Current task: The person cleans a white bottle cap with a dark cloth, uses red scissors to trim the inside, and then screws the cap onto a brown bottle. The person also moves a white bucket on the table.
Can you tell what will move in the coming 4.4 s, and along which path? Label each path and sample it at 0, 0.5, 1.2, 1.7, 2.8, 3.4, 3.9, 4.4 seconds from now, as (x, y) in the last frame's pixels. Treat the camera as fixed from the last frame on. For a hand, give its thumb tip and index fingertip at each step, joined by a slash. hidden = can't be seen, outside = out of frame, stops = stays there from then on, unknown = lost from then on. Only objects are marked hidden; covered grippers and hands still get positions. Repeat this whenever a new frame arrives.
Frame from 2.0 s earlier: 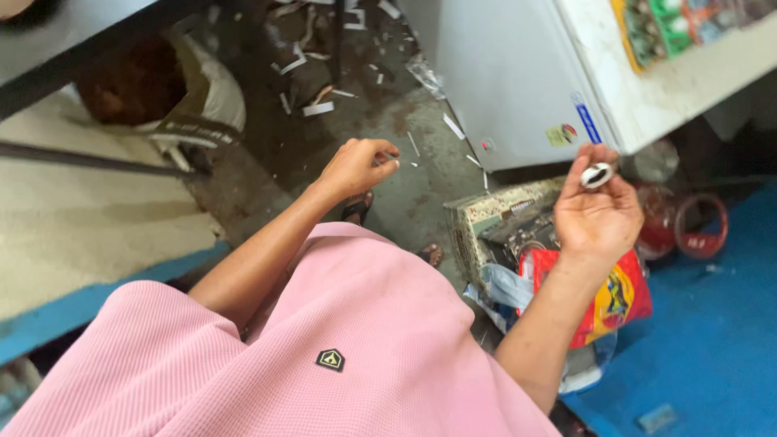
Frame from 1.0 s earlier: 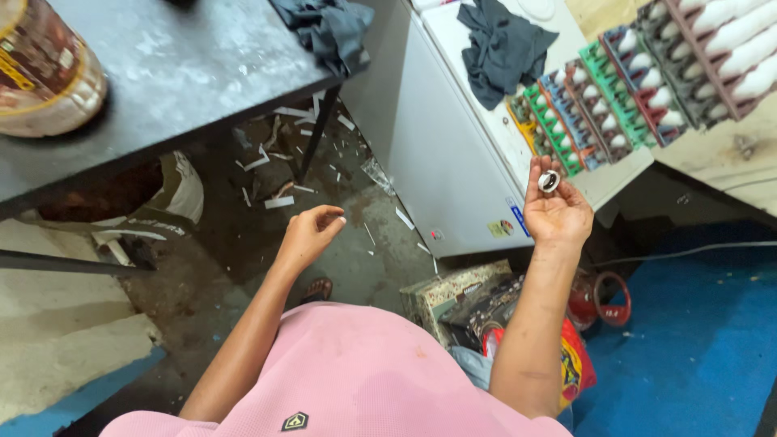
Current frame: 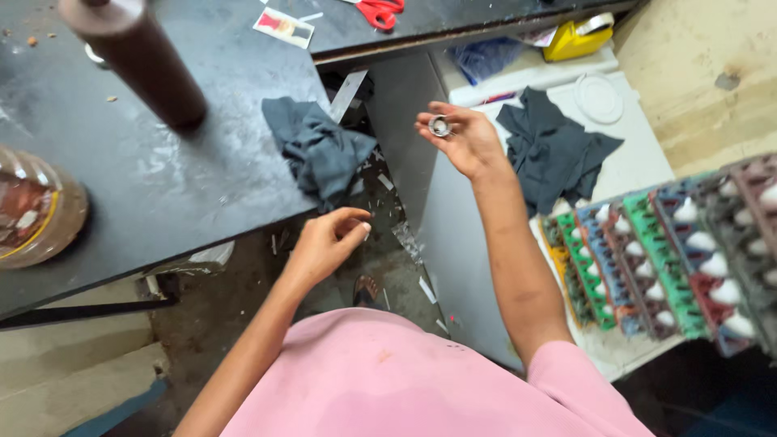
white bottle cap: (439, 125) (409, 60) (395, 77) (393, 84) (425, 114) (416, 103) (417, 117) (399, 112)
left hand: (364, 230)/(365, 217) (370, 117)/(372, 108) (385, 65)/(393, 79) (375, 55)/(402, 96) (440, 89)/(423, 119) (412, 74)/(425, 117) (401, 100)/(421, 128) (394, 85)/(407, 119)
right hand: (449, 110)/(433, 102) (413, 60)/(393, 42) (416, 73)/(413, 57) (402, 100)/(406, 79) (429, 135)/(422, 109) (412, 126)/(422, 93) (412, 122)/(425, 106) (396, 129)/(398, 101)

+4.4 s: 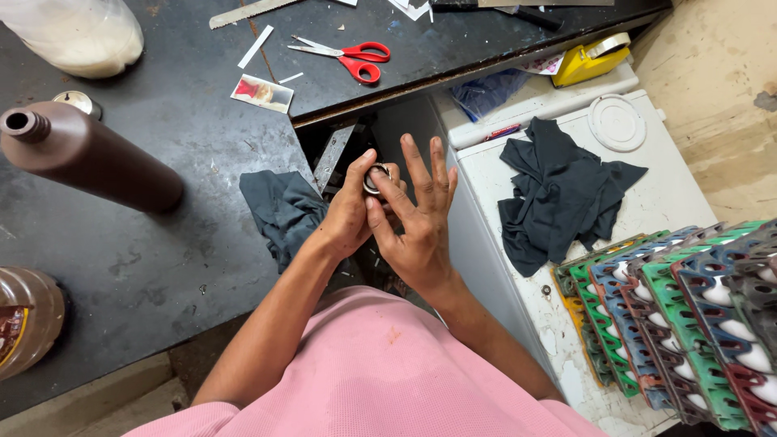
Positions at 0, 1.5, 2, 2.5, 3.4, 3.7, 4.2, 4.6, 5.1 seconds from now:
white bottle cap: (376, 180) (375, 190) (375, 189) (359, 186) (370, 195) (365, 185) (361, 145) (287, 165) (265, 195)
dark grey cloth: (284, 212) (284, 212) (284, 212) (284, 212) (284, 212) (284, 212) (284, 212) (284, 212) (311, 221)
left hand: (369, 151)/(387, 186) (363, 177)/(388, 195) (372, 206)/(384, 172) (354, 196)/(364, 172) (369, 206)/(375, 179) (365, 199)/(370, 168) (360, 160)/(372, 125) (274, 160)/(297, 149) (248, 192)/(273, 177)
right hand: (372, 203)/(372, 174) (416, 173)/(414, 170) (415, 142)/(416, 146) (388, 183)/(390, 175) (367, 217)/(376, 195) (424, 197)/(392, 183) (412, 209)/(401, 196) (342, 224)/(345, 215) (315, 200)/(308, 188)

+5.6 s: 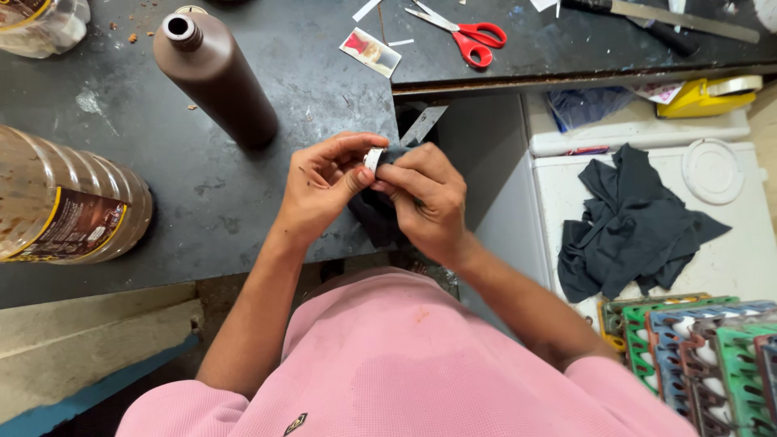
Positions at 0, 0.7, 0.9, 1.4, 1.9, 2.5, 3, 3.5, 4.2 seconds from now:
white bottle cap: (374, 160) (419, 180) (419, 161) (407, 193) (410, 172) (373, 178) (376, 177) (369, 152) (347, 163)
dark grey cloth: (380, 200) (399, 215) (393, 217) (391, 228) (398, 211) (393, 187) (395, 179) (416, 191) (411, 184)
left hand: (376, 172)/(382, 144) (404, 189)/(426, 163) (405, 196)/(417, 121) (406, 222)/(422, 179) (384, 191)/(402, 135) (367, 178)/(378, 162) (370, 197)/(379, 166) (337, 152)/(368, 129) (318, 168)/(349, 143)
right hand: (379, 180)/(379, 170) (429, 195)/(420, 184) (424, 186)/(422, 179) (414, 215)/(407, 199) (403, 197)/(408, 185) (391, 200)/(385, 181) (387, 209)/(375, 190) (462, 190)/(444, 156) (451, 167)/(440, 154)

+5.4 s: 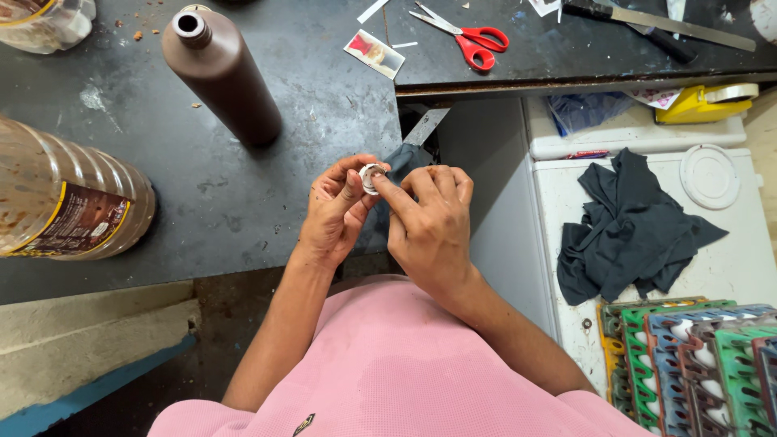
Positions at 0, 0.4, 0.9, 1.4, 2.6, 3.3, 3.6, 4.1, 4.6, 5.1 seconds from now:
white bottle cap: (371, 178) (370, 181) (401, 196) (423, 209) (407, 198) (370, 186) (376, 179) (377, 172) (375, 185) (374, 199)
dark grey cloth: (407, 168) (400, 203) (439, 204) (451, 213) (440, 173) (390, 173) (387, 182) (378, 222) (366, 191) (401, 213)
left hand: (355, 174)/(371, 162) (350, 176)/(367, 163) (422, 214)/(402, 153) (433, 237)/(407, 157) (384, 152)/(412, 178) (336, 142)/(369, 180) (345, 141)/(380, 168) (361, 140)/(379, 165) (391, 183)/(390, 218) (392, 201)/(370, 187)
right hand: (395, 200)/(376, 175) (411, 186)/(400, 175) (488, 175)/(488, 149) (479, 206)/(483, 179) (433, 202)/(431, 185) (375, 212)/(371, 189) (377, 201)/(378, 184) (377, 197)/(374, 182) (399, 238)/(369, 235) (391, 200)/(389, 185)

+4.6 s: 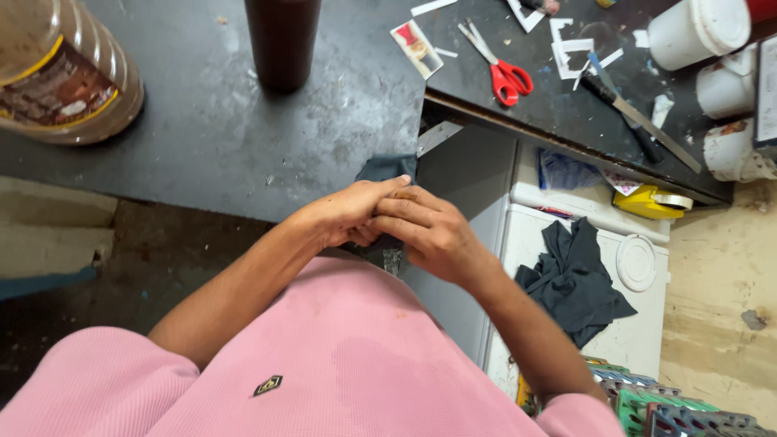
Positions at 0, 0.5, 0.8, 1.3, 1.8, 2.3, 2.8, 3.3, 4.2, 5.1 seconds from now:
white bottle cap: (391, 174) (387, 187) (382, 178) (385, 170) (400, 179) (396, 182) (394, 183) (390, 194) (391, 183) (413, 193)
dark grey cloth: (386, 176) (396, 210) (406, 201) (418, 166) (409, 175) (407, 169) (415, 168) (404, 179) (426, 174) (429, 175)
left hand: (398, 178)/(387, 210) (404, 195)/(386, 174) (400, 208)/(376, 163) (407, 192)/(391, 152) (402, 185)/(398, 179) (401, 187)/(389, 188) (397, 190)/(389, 185) (390, 200)/(384, 197) (404, 193)/(389, 198) (408, 203)/(404, 196)
right hand: (399, 232)/(377, 220) (392, 195)/(394, 180) (434, 181)/(431, 169) (459, 166)/(463, 137) (402, 187)/(414, 175) (408, 186)/(417, 174) (405, 192)/(419, 175) (401, 199)/(409, 185) (430, 206)/(434, 199) (433, 168)/(434, 161)

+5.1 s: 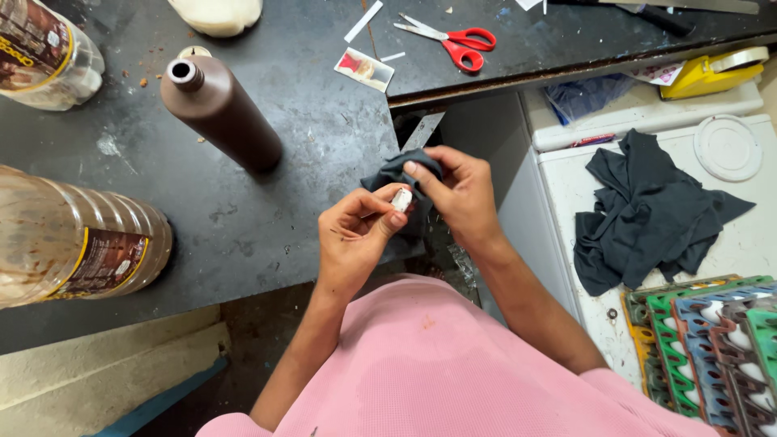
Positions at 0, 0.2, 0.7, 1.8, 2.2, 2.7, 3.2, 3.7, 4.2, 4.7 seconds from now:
white bottle cap: (402, 200) (392, 194) (372, 180) (374, 194) (347, 188) (301, 182) (297, 205) stops
dark grey cloth: (407, 178) (389, 169) (394, 175) (387, 214) (370, 205) (359, 201) (368, 188) (390, 165) (426, 166) (424, 150)
left hand: (397, 213)/(392, 208) (380, 193)/(375, 193) (361, 187)/(367, 184) (360, 197)/(370, 203) (349, 206)/(344, 172) (302, 189)/(298, 177) (333, 187)/(330, 168) (349, 132)/(359, 136) (379, 131)/(393, 136) (467, 163)/(466, 141)
right hand: (407, 171)/(405, 163) (399, 203)/(397, 190) (389, 210)/(391, 194) (384, 199)/(381, 174) (362, 167)/(363, 162) (365, 154)/(357, 159) (424, 122)/(387, 132) (390, 201)/(358, 166) (391, 214)/(389, 165) (460, 130)/(458, 114)

